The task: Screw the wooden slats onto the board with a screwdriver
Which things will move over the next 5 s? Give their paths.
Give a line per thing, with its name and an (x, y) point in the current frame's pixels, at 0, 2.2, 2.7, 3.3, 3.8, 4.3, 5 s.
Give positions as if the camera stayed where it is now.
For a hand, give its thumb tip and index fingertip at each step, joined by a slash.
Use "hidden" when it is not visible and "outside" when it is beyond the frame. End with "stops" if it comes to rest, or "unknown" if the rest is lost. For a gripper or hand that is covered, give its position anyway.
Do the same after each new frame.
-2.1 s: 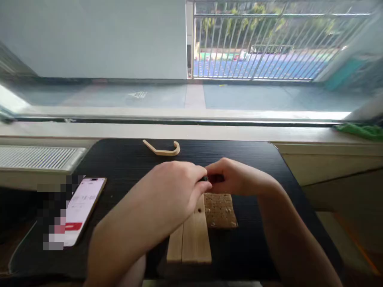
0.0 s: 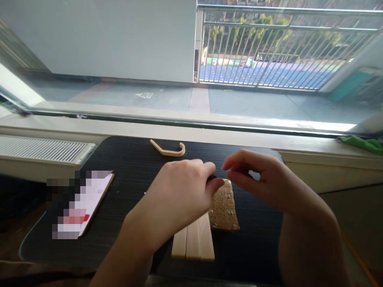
small black screwdriver: (211, 179) (207, 189) (208, 189) (205, 192) (206, 190) (206, 189) (204, 192)
right hand: (225, 174)/(223, 173) (215, 189)/(216, 187) (216, 189)/(217, 187) (216, 193)/(206, 192) (213, 193)/(211, 186) (216, 188)/(214, 194) (216, 196)/(211, 198)

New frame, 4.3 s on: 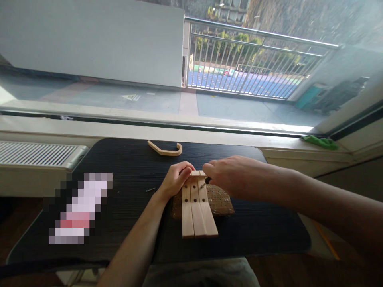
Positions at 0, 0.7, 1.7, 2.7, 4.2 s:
left hand: (192, 167)/(195, 174) (199, 178)/(195, 173) stops
right hand: (216, 179)/(214, 184) (217, 184)/(213, 187) (203, 183)/(213, 181) (215, 181)/(212, 176) (210, 180)/(211, 175)

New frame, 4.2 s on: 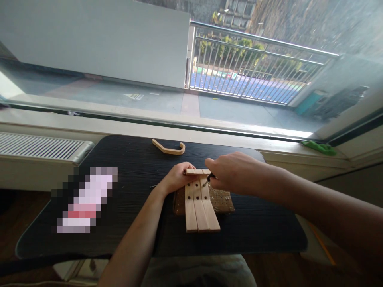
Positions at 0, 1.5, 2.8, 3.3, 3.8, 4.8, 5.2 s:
left hand: (200, 176)/(195, 175) (200, 175)/(190, 175) (201, 181)/(190, 172) (202, 183)/(192, 174) (201, 182)/(192, 176) (203, 186)/(192, 176) (200, 185)/(193, 175)
right hand: (213, 178)/(214, 173) (225, 176)/(220, 183) (221, 177)/(206, 177) (218, 171)/(210, 173) (221, 174)/(211, 181) (216, 175)/(211, 173) (214, 175)/(211, 182)

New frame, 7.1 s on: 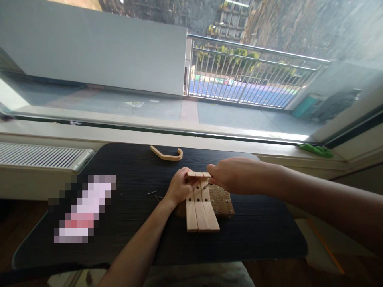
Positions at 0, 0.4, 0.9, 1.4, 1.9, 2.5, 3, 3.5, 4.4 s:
small black screwdriver: (210, 182) (210, 182) (208, 181) (208, 180) (208, 183) (208, 183) hidden hidden (213, 171)
right hand: (215, 180)/(215, 179) (219, 179)/(218, 183) (210, 179)/(206, 173) (218, 177)/(207, 181) (210, 179)/(209, 182) (209, 177)/(210, 179) (207, 176)/(209, 182) (205, 169)/(211, 176) (205, 176)/(198, 175)

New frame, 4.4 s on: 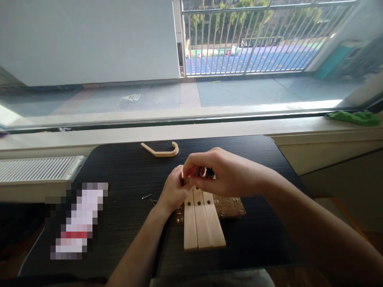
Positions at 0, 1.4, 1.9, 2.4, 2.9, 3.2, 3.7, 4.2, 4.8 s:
small black screwdriver: (207, 173) hidden hidden (205, 184) (200, 188) (200, 188) stops
right hand: (197, 181)/(186, 181) (172, 173)/(182, 191) (178, 160)/(187, 180) (206, 136)/(204, 152) (185, 152)/(185, 168) (184, 173)/(189, 190) (187, 166)/(201, 178) (200, 152)/(205, 171) (193, 172)/(186, 167)

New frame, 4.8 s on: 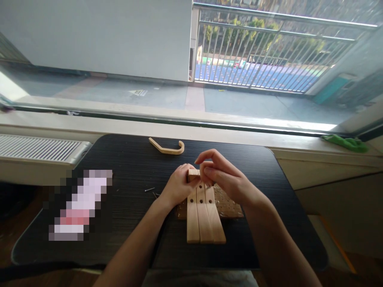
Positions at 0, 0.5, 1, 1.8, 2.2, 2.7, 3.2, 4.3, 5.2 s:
right hand: (205, 169)/(199, 163) (205, 171)/(194, 177) (214, 172)/(216, 179) (213, 156)/(217, 169) (213, 155)/(211, 167) (208, 158)/(207, 168) (207, 172)/(219, 179) (223, 181)/(222, 185) (212, 178)/(219, 179)

